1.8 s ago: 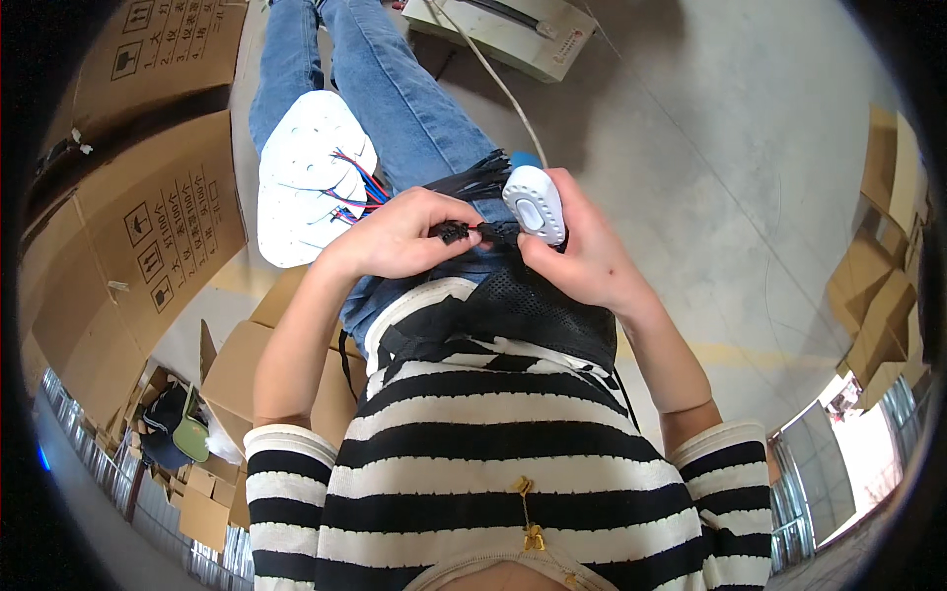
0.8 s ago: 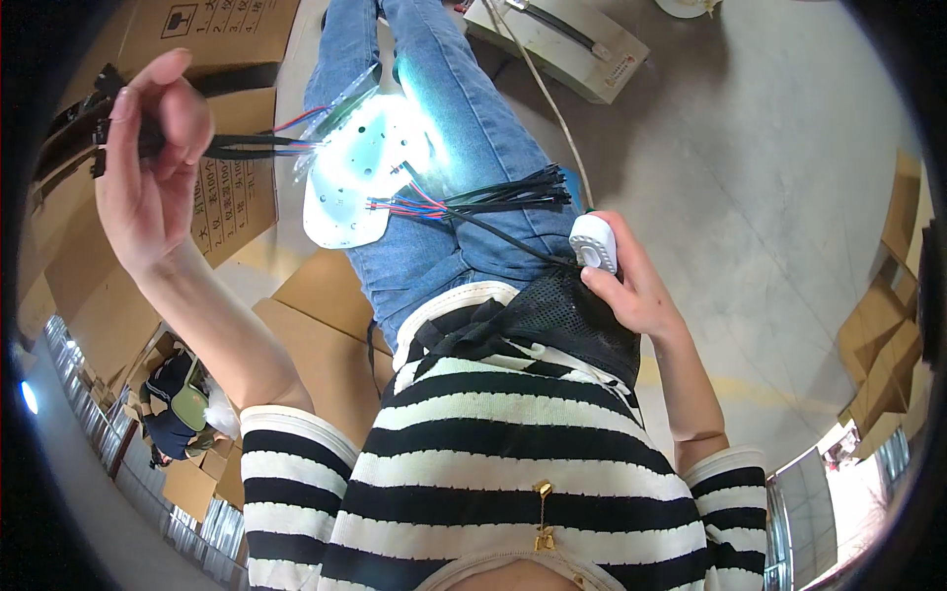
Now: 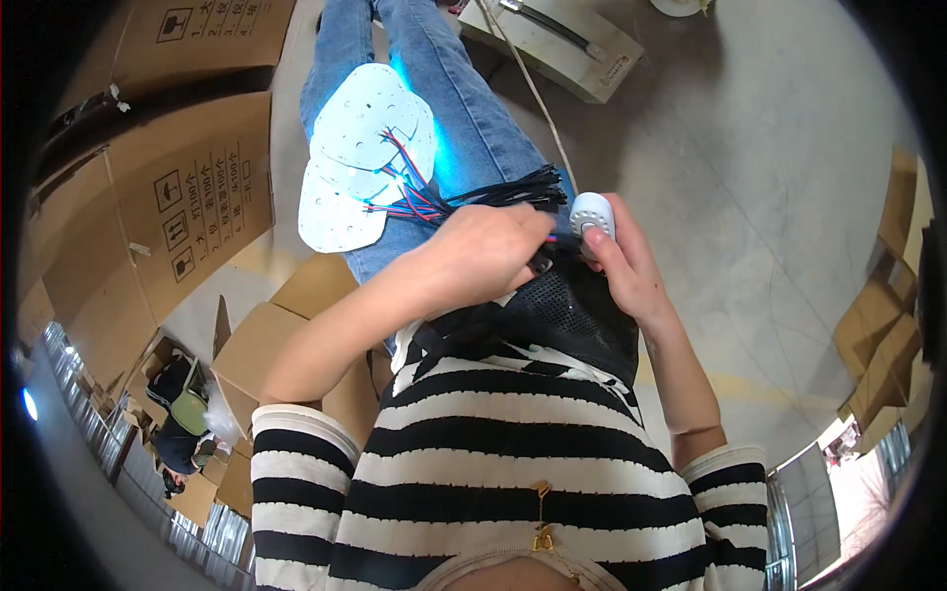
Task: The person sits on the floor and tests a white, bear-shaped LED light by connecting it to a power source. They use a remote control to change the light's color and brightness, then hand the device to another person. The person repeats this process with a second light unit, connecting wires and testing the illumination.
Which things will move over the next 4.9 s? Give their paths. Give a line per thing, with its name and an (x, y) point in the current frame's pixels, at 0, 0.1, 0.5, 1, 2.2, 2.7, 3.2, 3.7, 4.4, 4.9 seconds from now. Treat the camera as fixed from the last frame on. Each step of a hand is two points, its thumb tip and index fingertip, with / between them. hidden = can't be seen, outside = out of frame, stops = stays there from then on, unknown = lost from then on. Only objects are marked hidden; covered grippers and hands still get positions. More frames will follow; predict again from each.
white oval light controller with leads: (592, 219) (591, 223) (645, 214) (631, 224) (596, 254) (571, 243) (585, 212) (583, 245) (546, 252) (531, 217)
bunch of white LED boards with wires: (373, 133) (374, 129) (368, 112) (345, 127) (337, 108) (333, 107) (329, 110) (324, 112) (335, 135) (354, 159)
left hand: (530, 263)/(545, 233) (518, 270)/(537, 250) (279, 63)/(329, 67) (350, 72)/(361, 40) (439, 205)/(438, 189) (388, 170)/(392, 157) (395, 199)/(396, 193) (398, 206)/(405, 193) (415, 277)/(434, 256) (492, 325)/(527, 289)
right hand: (585, 231)/(579, 216) (584, 234)/(578, 217) (644, 213)/(627, 203) (625, 227)/(616, 222) (588, 286)/(565, 224) (564, 273)/(539, 228) (571, 241)/(555, 188) (572, 273)/(551, 223) (542, 287)/(502, 243) (515, 240)/(506, 216)

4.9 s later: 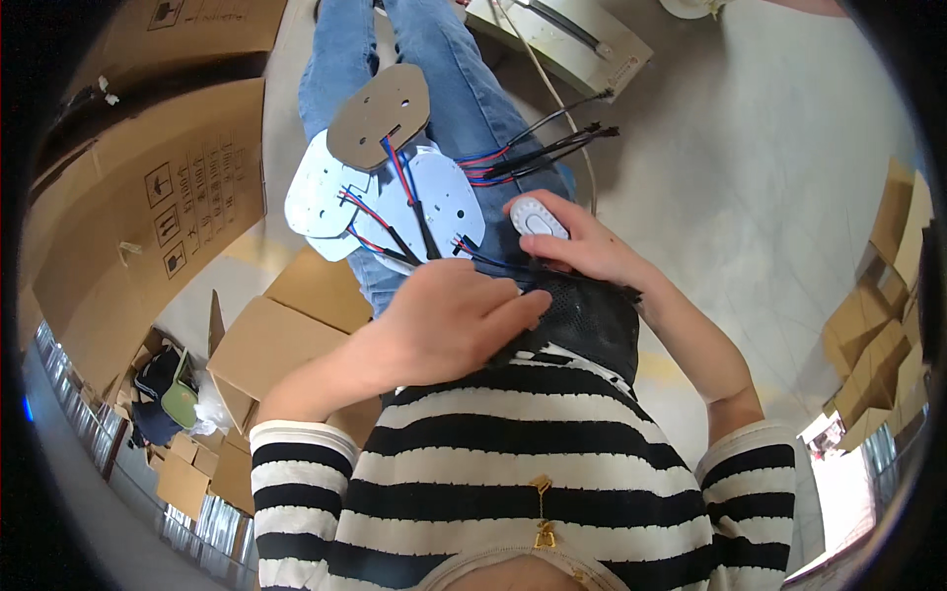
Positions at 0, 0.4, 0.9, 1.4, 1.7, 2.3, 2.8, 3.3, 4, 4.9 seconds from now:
white oval light controller with leads: (539, 223) (539, 202) (642, 246) (622, 250) (607, 250) (624, 257) (612, 251) (631, 244) (600, 247) (598, 259)
bunch of white LED boards with wires: (363, 163) (365, 181) (380, 182) (389, 174) (390, 174) (402, 149) (369, 161) (387, 173) hidden hidden
left hand: (502, 333)/(539, 300) (566, 305)/(596, 278) (549, 280)/(570, 260) (545, 277)/(560, 254) (538, 274)/(550, 252) (341, 182)/(357, 161) (526, 286)/(540, 248) (476, 306)/(490, 276) unknown
right hand: (523, 247)/(512, 220) (520, 218)/(524, 200) (615, 284)/(623, 229) (606, 288)/(607, 236) (595, 287)/(595, 240) (620, 290)/(607, 236) (606, 258)/(595, 249) (625, 248)/(614, 232) (588, 261)/(586, 239) (595, 291)/(603, 237)

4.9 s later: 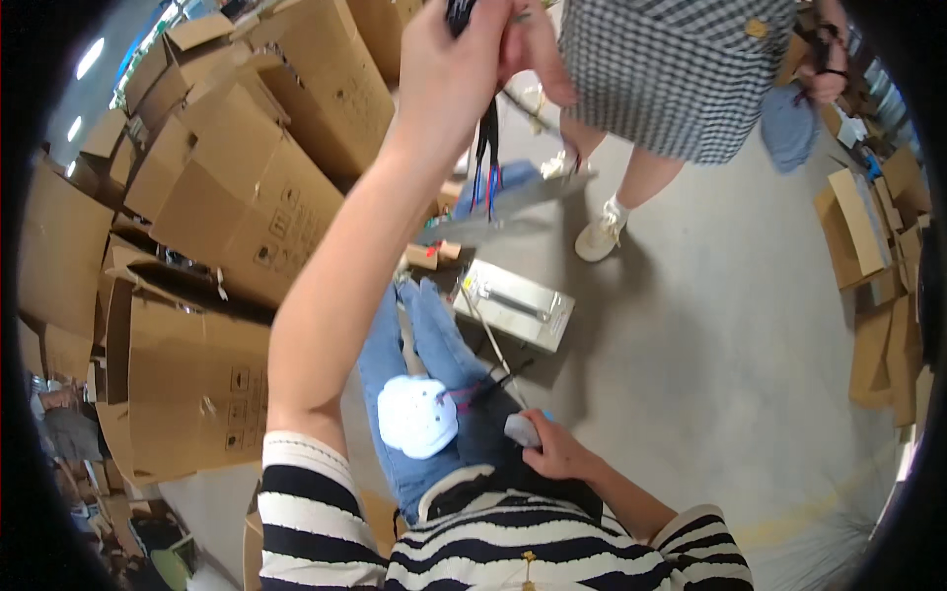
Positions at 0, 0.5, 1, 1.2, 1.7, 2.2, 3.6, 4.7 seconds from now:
white oval light controller with leads: (522, 430) (554, 421) (550, 405) (547, 406) (546, 401) (540, 388) (533, 389) (595, 377)
bunch of white LED boards with wires: (496, 207) (553, 204) hidden hidden hidden hidden hidden hidden
left hand: outside/(511, 13) (427, 218)/(425, 209) (512, 358)/(498, 352) (523, 349)/(520, 353) (493, 353)/(501, 367) (490, 416)/(501, 411) (497, 402)/(498, 413) (347, 374)/(356, 378)
right hand: (527, 450)/(521, 417) (544, 437)/(550, 409) (543, 418)/(549, 394) (539, 420)/(542, 395) (537, 420)/(536, 398) (526, 413)/(524, 386) (520, 407)/(524, 385) (591, 373)/(584, 371)

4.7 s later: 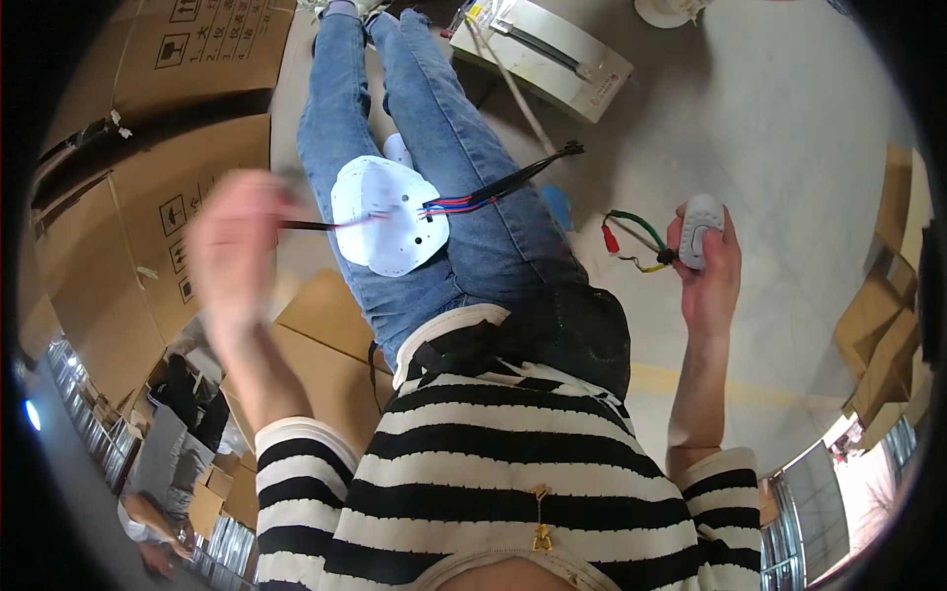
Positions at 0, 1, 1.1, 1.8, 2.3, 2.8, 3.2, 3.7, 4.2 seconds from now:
white oval light controller with leads: (701, 230) (565, 248) (563, 247) (537, 270) (576, 257) (624, 241) (616, 240) (610, 244) (590, 248)
stack of white LED boards with wires: (388, 216) (367, 184) (372, 185) (371, 200) (382, 201) (380, 198) stops
left hand: (262, 199)/(282, 198) (464, 260)/(470, 243) (462, 271)/(472, 252) (509, 262)/(528, 234) (544, 287)/(563, 261) (523, 272)/(537, 256) (518, 272)/(537, 255) (504, 260)/(513, 225) (347, 147)/(376, 124)
right hand: (702, 224)/(683, 208) (571, 283)/(543, 231) (569, 282)/(537, 228) (534, 305)/(510, 248) (530, 291)/(517, 242) (597, 285)/(599, 221) (591, 280)/(594, 217) (596, 279)/(591, 224) (582, 257)/(575, 234)

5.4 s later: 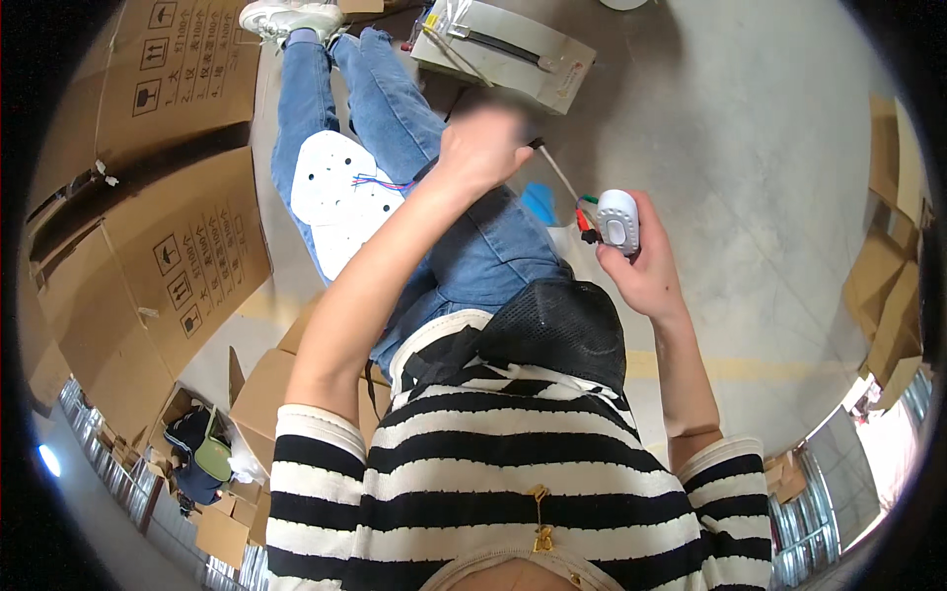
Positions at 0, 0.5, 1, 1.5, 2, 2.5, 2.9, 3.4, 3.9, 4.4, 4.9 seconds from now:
white oval light controller with leads: (618, 222) (610, 197) (577, 183) (568, 189) (574, 193) (570, 191) (564, 204) (598, 221) (542, 325) (555, 283) (555, 267)
stack of white LED boards with wires: (343, 195) (340, 190) (343, 187) (344, 187) (346, 186) (349, 187) (338, 192) (333, 213) (349, 229) (332, 220) (344, 215)
left hand: (526, 149)/(509, 128) (520, 170)/(513, 176) (504, 212)/(501, 214) (500, 214)/(504, 217) (502, 218)/(504, 218) (506, 220)/(509, 220) (473, 197)/(491, 185) (329, 313)/(362, 285) (364, 142)/(384, 121) (297, 166)/(324, 134) (335, 162)/(342, 155)
right hand: (603, 244)/(608, 203) (590, 224)/(595, 185) (562, 219)/(559, 173) (559, 222)/(553, 176) (563, 228)/(556, 182) (559, 226)/(554, 180) (554, 237)/(549, 195) (586, 248)/(583, 209) (548, 348)/(526, 303) (558, 306)/(545, 266) (544, 286)/(543, 259)

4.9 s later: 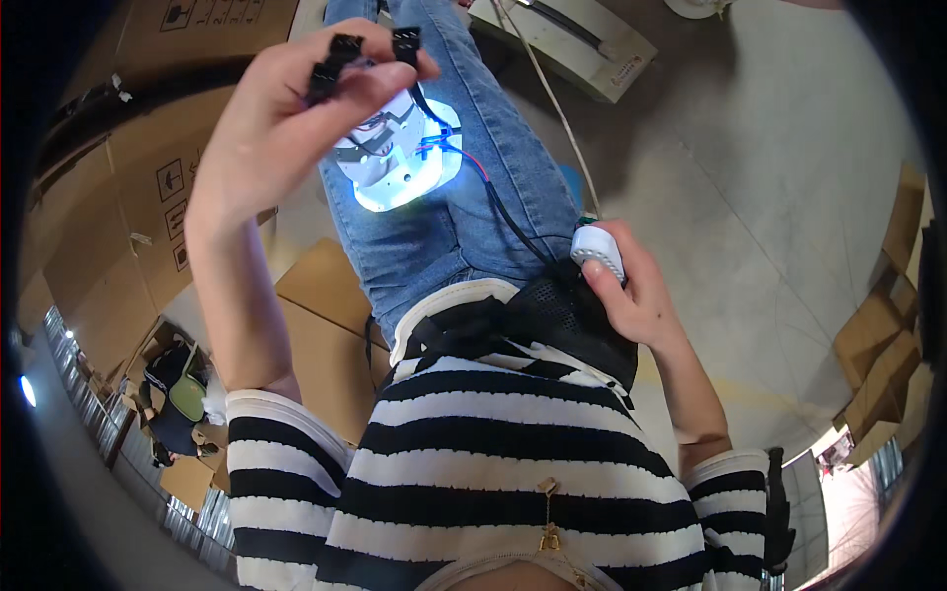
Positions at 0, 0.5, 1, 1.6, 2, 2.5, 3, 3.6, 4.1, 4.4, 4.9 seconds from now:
white oval light controller with leads: (598, 253) (626, 244) (691, 265) (614, 221) (609, 229) (602, 221) (666, 271) (661, 266) (658, 254) (657, 241) (665, 233)
stack of white LED boards with wires: (395, 148) (394, 128) (399, 127) (405, 128) (412, 130) (414, 130) (375, 129) (284, 70) (279, 80) (284, 130) (384, 133)
left hand: (401, 82)/(406, 80) (562, 185)/(565, 176) (557, 209)/(564, 198) (521, 266)/(551, 264) (519, 261)/(544, 252) (529, 252)/(547, 245) (219, 96)/(268, 83) (385, 126)/(389, 107) (350, 178)/(362, 162) (353, 181)/(362, 165) (560, 245)/(565, 210)
right hand: (584, 270)/(586, 242) (611, 258)/(610, 234) (675, 286)/(680, 243) (596, 265)/(590, 203) (592, 266)/(592, 210) (588, 262)/(587, 202) (644, 302)/(647, 248) (642, 298)/(641, 247) (650, 277)/(642, 237) (650, 248)/(642, 230) (655, 236)/(648, 222)

